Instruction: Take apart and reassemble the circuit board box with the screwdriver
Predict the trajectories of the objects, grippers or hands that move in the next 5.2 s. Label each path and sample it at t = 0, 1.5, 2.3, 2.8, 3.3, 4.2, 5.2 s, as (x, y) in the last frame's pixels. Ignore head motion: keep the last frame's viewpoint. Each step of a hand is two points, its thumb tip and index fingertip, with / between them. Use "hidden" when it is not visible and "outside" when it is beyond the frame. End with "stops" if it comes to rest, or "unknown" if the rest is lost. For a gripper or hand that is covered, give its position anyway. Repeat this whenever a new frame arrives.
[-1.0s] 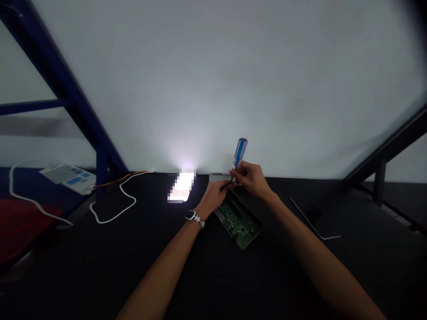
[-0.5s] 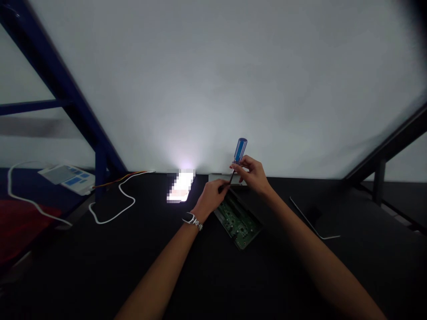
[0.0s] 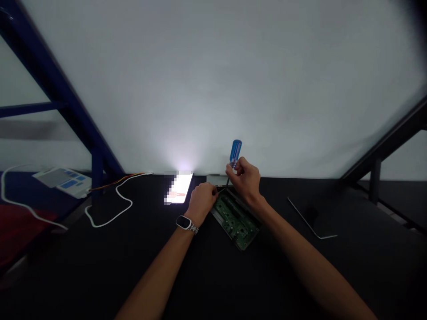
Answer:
blue-handled screwdriver: (232, 164) (271, 177) (265, 176) (236, 169) (248, 172) (263, 181) (253, 173)
left hand: (218, 193)/(216, 196) (233, 206)/(233, 197) (229, 222)/(234, 222) (229, 217)/(232, 218) (226, 205)/(229, 203) (222, 199)/(224, 191) (221, 200)/(222, 199)
right hand: (229, 166)/(237, 171) (263, 180)/(266, 179) (257, 178)/(259, 179) (228, 173)/(225, 177) (241, 172)/(239, 176) (256, 180)/(254, 183) (244, 177)/(240, 181)

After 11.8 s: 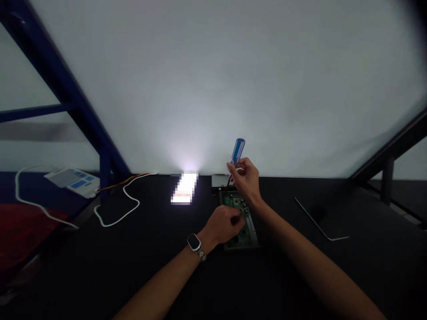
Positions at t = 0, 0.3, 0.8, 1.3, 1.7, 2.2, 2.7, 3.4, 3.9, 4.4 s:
blue-handled screwdriver: (235, 163) (239, 164) (235, 167) (244, 164) (244, 166) (246, 167) (249, 168) (251, 168) (256, 171) (260, 173)
left hand: (242, 218)/(234, 227) (244, 217)/(234, 227) (245, 218)/(234, 228) (226, 196)/(225, 194) (216, 194)/(218, 191) (216, 193)/(220, 190) (216, 192)/(220, 191) (217, 191)/(219, 191) (219, 193)/(221, 192) (222, 195)/(224, 194)
right hand: (228, 165)/(233, 166) (230, 168)/(228, 177) (226, 169)/(223, 182) (237, 165)/(229, 177) (237, 165)/(229, 177) (240, 166)/(231, 177) (241, 167)/(233, 178) (244, 166)/(234, 176) (249, 168)/(238, 177) (253, 171)/(243, 181)

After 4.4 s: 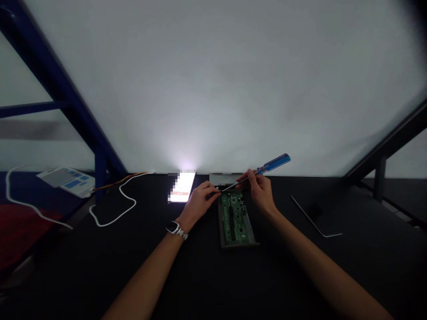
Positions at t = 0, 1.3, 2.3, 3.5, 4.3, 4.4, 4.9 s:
blue-handled screwdriver: (258, 172) (253, 171) (277, 167) (236, 163) stops
left hand: (220, 193)/(222, 193) (219, 197)/(220, 197) (236, 190)/(240, 189) (230, 186)/(232, 185) stops
right hand: (250, 170)/(241, 180) (243, 172)/(235, 181) (266, 167)/(259, 178) (228, 167)/(230, 179) (227, 172)/(234, 177) (226, 171)/(235, 176) (230, 173)/(230, 174)

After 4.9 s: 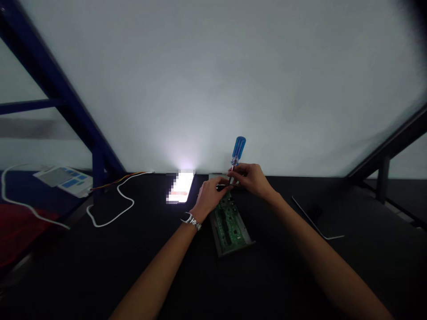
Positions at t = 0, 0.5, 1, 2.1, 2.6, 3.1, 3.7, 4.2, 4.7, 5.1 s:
blue-handled screwdriver: (234, 162) (233, 161) (234, 161) (233, 161) (243, 162) (225, 173) (259, 177) (262, 181) (263, 186) (263, 215)
left hand: (231, 187)/(231, 183) (229, 186)/(232, 184) (231, 186)/(230, 185) (230, 184)/(234, 183) (250, 220)/(238, 230) (249, 225)/(239, 234) (227, 197)/(225, 191) (223, 201)/(223, 198) (218, 189)/(217, 194) (216, 202)/(214, 208)
right hand: (230, 173)/(229, 174) (229, 174)/(224, 169) (226, 172)/(235, 177) (229, 174)/(227, 173) (232, 165)/(229, 174) (218, 173)/(213, 183) (253, 174)/(244, 183) (258, 177)/(248, 186) (261, 175)/(255, 188) (256, 209)/(260, 216)

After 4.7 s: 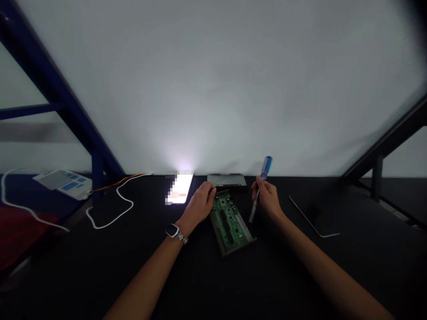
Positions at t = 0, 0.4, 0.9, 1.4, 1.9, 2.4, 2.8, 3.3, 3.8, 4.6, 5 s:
blue-handled screwdriver: (260, 187) (261, 215) (259, 218) stops
green circuit board in metal tray: (231, 224) (231, 223) (233, 217) (234, 217) (234, 217) (230, 203) (217, 202) (218, 205) hidden hidden (218, 178)
grey metal box cover: (226, 180) (226, 180) (226, 180) (225, 180) (230, 167) (263, 179) (239, 201) (235, 204) (242, 188) (223, 173) (218, 183)
left hand: (216, 189)/(216, 194) (215, 203)/(213, 209) (215, 194)/(213, 201) (210, 192)/(213, 193) (222, 209)/(215, 205) (221, 190)/(216, 182) (213, 188)/(210, 178) (215, 187)/(214, 178) (213, 186)/(215, 180) (208, 197)/(212, 197) (222, 206)/(230, 205)
right hand: (259, 176)/(253, 188) (254, 209)/(259, 216) (248, 200)/(253, 201) (236, 186)/(230, 184) (237, 173)/(234, 166) (276, 178)/(266, 179) (252, 194)/(243, 198) (247, 198)/(241, 204) (255, 197)/(251, 183) (235, 187)/(230, 170) (232, 192)/(223, 181)

